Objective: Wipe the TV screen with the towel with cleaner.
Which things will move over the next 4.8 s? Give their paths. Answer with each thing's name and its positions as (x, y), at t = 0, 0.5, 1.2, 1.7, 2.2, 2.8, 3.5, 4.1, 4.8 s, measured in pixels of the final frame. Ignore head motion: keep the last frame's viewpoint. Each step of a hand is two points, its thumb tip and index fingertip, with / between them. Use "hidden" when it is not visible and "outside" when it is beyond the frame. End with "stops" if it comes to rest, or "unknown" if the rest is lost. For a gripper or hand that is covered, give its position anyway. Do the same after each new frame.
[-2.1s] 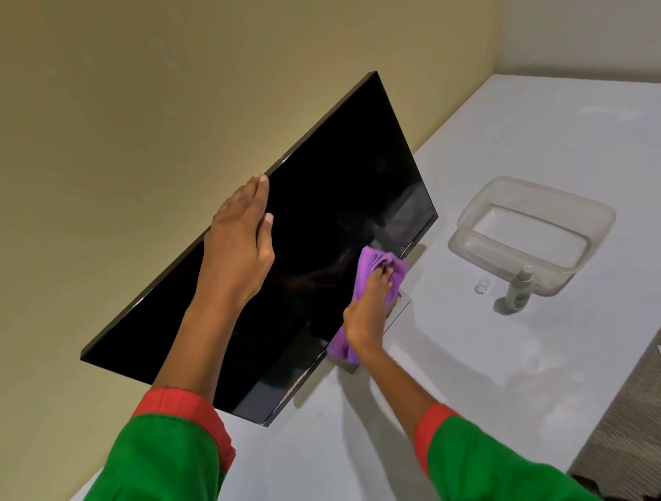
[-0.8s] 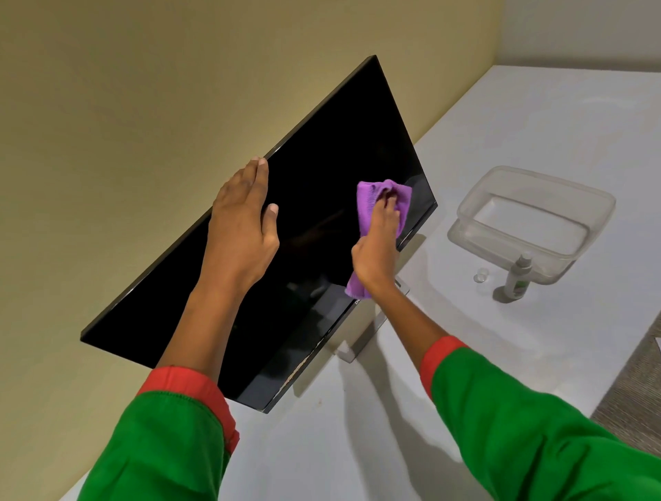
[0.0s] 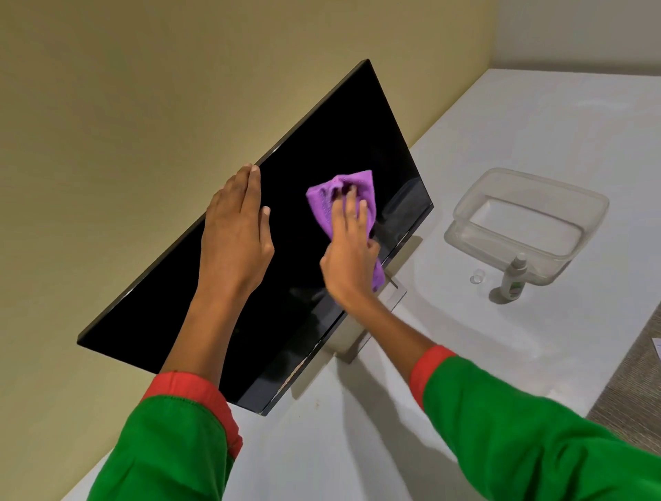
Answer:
purple microfiber towel: (348, 220) (336, 334) (342, 314) (310, 285) (326, 352) (343, 314) (316, 317) (278, 364) (300, 353)
left hand: (260, 206)/(250, 167) (194, 276)/(179, 240) (194, 284)/(175, 240) (190, 284)/(174, 240) (149, 319)/(131, 285) (123, 333)/(129, 291) (93, 342)/(90, 311) (102, 347)/(102, 307) (101, 352)/(101, 307)
right hand: (337, 243)/(347, 192) (328, 351)/(336, 302) (327, 331)/(342, 283) (306, 322)/(292, 267) (328, 384)/(287, 357) (340, 338)/(302, 333) (313, 332)/(279, 324) (277, 381)/(235, 392) (297, 372)/(257, 381)

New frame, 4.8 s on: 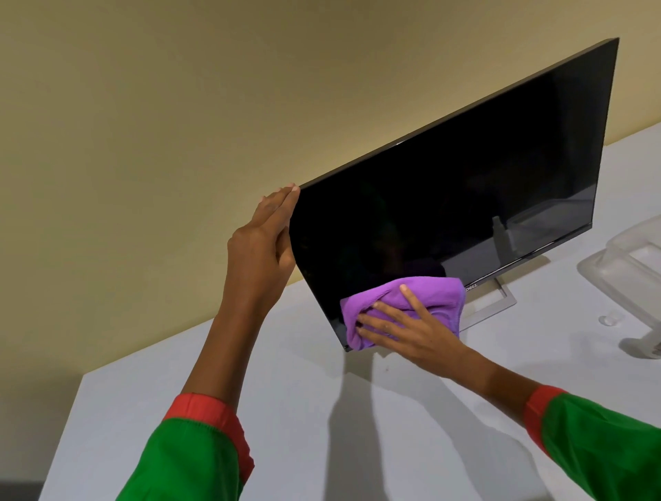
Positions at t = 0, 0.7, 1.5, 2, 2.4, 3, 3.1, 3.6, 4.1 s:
purple microfiber towel: (404, 312) (438, 284) (432, 261) (366, 232) (431, 258) (414, 198) (453, 192) (427, 242) (517, 211)
left hand: (277, 225)/(291, 188) (275, 222)/(288, 185) (276, 220)/(289, 184) (289, 211)/(288, 181) (287, 209)/(287, 180) (300, 211)/(301, 184) (299, 211)/(302, 183) (300, 204)/(300, 182) (306, 208)/(303, 183)
right hand: (391, 330)/(357, 319) (435, 300)/(401, 279) (426, 280)/(405, 247) (354, 242)/(329, 216) (431, 296)/(410, 247) (418, 220)/(395, 175) (452, 224)/(435, 170) (420, 257)/(387, 227) (507, 253)/(509, 191)

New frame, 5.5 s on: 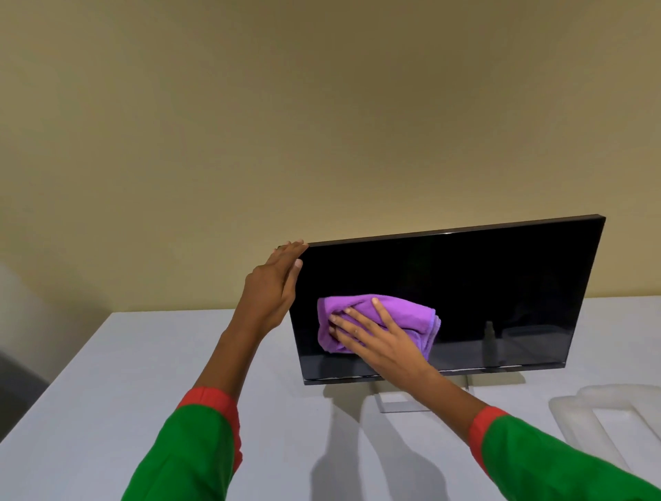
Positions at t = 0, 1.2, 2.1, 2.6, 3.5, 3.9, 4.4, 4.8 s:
purple microfiber towel: (378, 326) (472, 265) (523, 296) (405, 304) (454, 314) (531, 315) (583, 349) outside
left hand: (297, 259)/(306, 242) (308, 270)/(307, 244) (314, 274)/(308, 243) (297, 274)/(302, 240) (397, 351)/(411, 308) (469, 339)/(492, 304) (524, 360)/(543, 327) outside/(641, 327)
right hand: (367, 342)/(338, 320) (467, 276)/(436, 247) (499, 302)/(537, 268) (395, 339)/(384, 285) (450, 338)/(416, 309) (523, 348)/(484, 313) (583, 363)/(536, 340) outside

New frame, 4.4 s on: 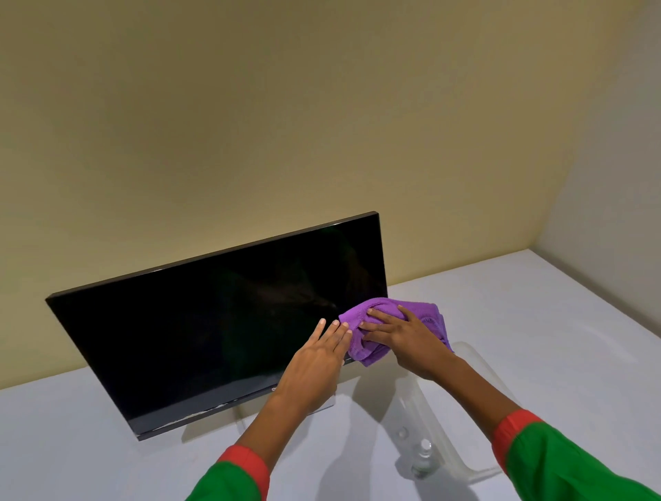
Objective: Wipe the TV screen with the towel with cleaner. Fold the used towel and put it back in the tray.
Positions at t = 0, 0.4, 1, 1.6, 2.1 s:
purple microfiber towel: (395, 329) (477, 354) (499, 395) (480, 403) (471, 405)
left hand: (342, 354)/(352, 320) (439, 365)/(417, 302) (472, 354)/(462, 333) (452, 372)/(460, 366) (452, 383)/(457, 364)
right hand: (396, 341)/(360, 330) (477, 343)/(456, 326) (511, 380)/(502, 363) (492, 385)/(490, 386) (494, 432)/(492, 418)

